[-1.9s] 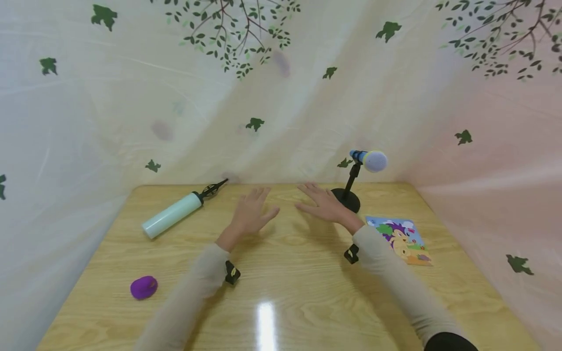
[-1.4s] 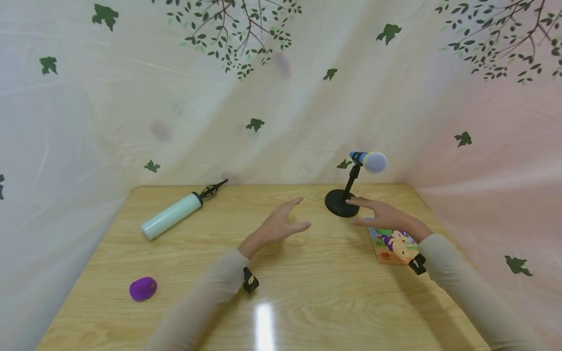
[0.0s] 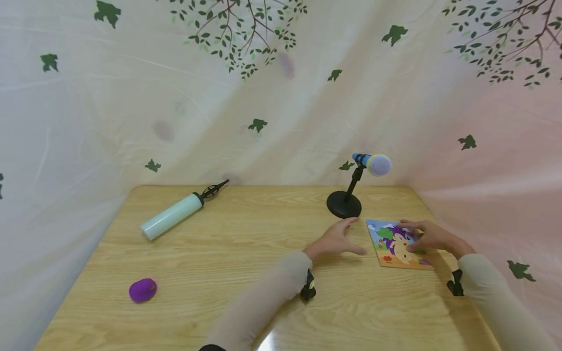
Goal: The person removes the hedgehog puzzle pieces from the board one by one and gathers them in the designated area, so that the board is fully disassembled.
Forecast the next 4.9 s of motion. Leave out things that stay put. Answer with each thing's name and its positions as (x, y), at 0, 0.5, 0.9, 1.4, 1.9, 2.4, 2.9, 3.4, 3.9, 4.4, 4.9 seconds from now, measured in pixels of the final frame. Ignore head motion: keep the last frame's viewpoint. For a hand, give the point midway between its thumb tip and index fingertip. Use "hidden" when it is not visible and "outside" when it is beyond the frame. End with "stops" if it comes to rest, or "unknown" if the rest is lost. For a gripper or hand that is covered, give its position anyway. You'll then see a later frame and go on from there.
hedgehog puzzle board: (400, 244) (385, 245) (368, 247) (334, 247) (301, 247) (266, 244) (238, 238) stops
puzzle piece with cloud and butterfly: hidden hidden hidden hidden (314, 231) (279, 228) (253, 222) stops
puzzle piece with purple spikes: (393, 230) (379, 230) (363, 231) (332, 231) (298, 232) (265, 228) (238, 223) stops
puzzle piece with sky and tree: (378, 229) (364, 230) (349, 232) (317, 231) (284, 232) (251, 229) (224, 224) stops
left hand: (363, 233) (363, 240) (349, 245) (314, 245) (282, 247) (247, 244) (223, 239) stops
right hand: (401, 237) (385, 238) (370, 239) (344, 241) (314, 243) (287, 243) (261, 236) unknown

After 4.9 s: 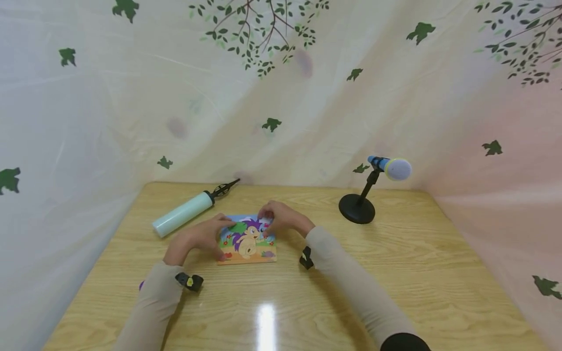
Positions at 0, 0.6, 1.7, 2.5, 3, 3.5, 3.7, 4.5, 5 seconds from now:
puzzle piece with cloud and butterfly: (264, 223) (264, 223) (264, 222) (265, 221) (268, 221) (302, 223) (317, 224) (343, 232) (343, 231)
right hand: (262, 227) (262, 227) (261, 226) (262, 225) (269, 221) (301, 222) (316, 223) (343, 232) (344, 231)

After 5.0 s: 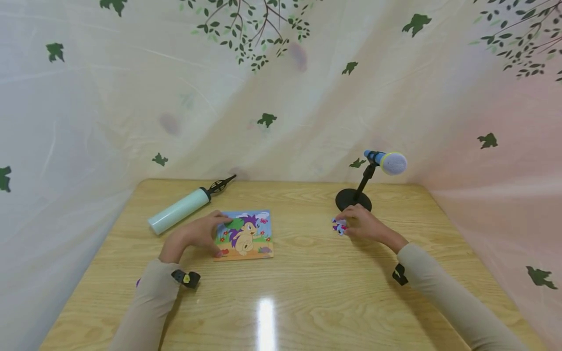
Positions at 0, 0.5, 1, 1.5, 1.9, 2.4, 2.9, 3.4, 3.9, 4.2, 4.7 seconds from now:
right hand: (341, 226) (341, 225) (308, 221) (267, 220) (251, 222) (248, 222) stops

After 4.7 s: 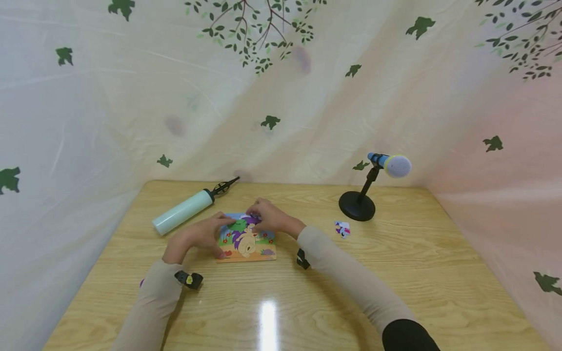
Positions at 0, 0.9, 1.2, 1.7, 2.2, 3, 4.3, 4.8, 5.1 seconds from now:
puzzle piece with purple spikes: (248, 220) (256, 219) (276, 218) (305, 225) (321, 227) stops
right hand: (249, 222) (260, 219) (278, 219) (308, 226) (324, 228) (324, 228) (322, 226) (282, 217) (254, 223)

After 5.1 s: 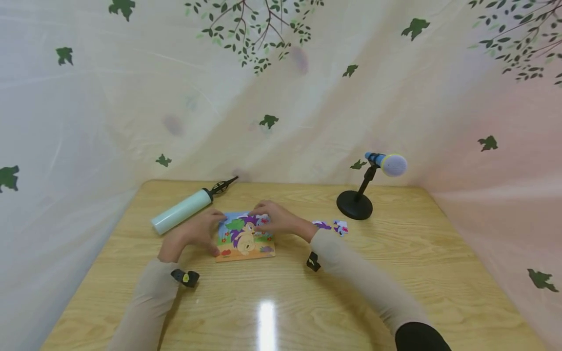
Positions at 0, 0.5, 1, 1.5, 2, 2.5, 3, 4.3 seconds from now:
puzzle piece with sky and tree: (231, 220) (231, 220) (231, 220) (231, 220) (231, 221) (231, 219) (231, 220) (281, 215)
right hand: (253, 222) (236, 222) (235, 222) (234, 222) (233, 222) (234, 222) (235, 221) (283, 215)

